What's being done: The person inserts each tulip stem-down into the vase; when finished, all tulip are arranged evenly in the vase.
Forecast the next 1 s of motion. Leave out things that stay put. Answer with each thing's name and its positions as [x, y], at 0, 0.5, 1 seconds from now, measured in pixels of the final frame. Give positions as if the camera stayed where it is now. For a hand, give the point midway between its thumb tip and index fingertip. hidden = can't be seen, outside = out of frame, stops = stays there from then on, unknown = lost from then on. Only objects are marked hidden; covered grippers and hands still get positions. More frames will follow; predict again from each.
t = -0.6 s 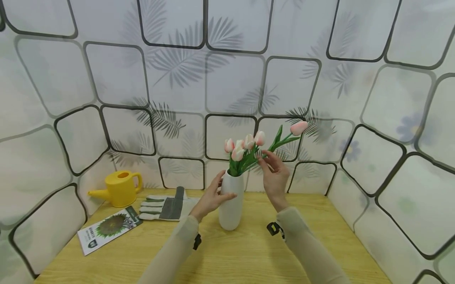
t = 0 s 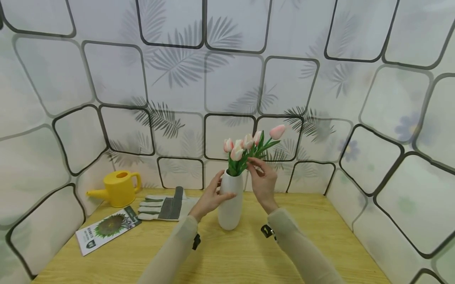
pink tulip with green stem: [265, 144] [253, 149] hidden
right hand: [248, 161] [240, 170] unknown

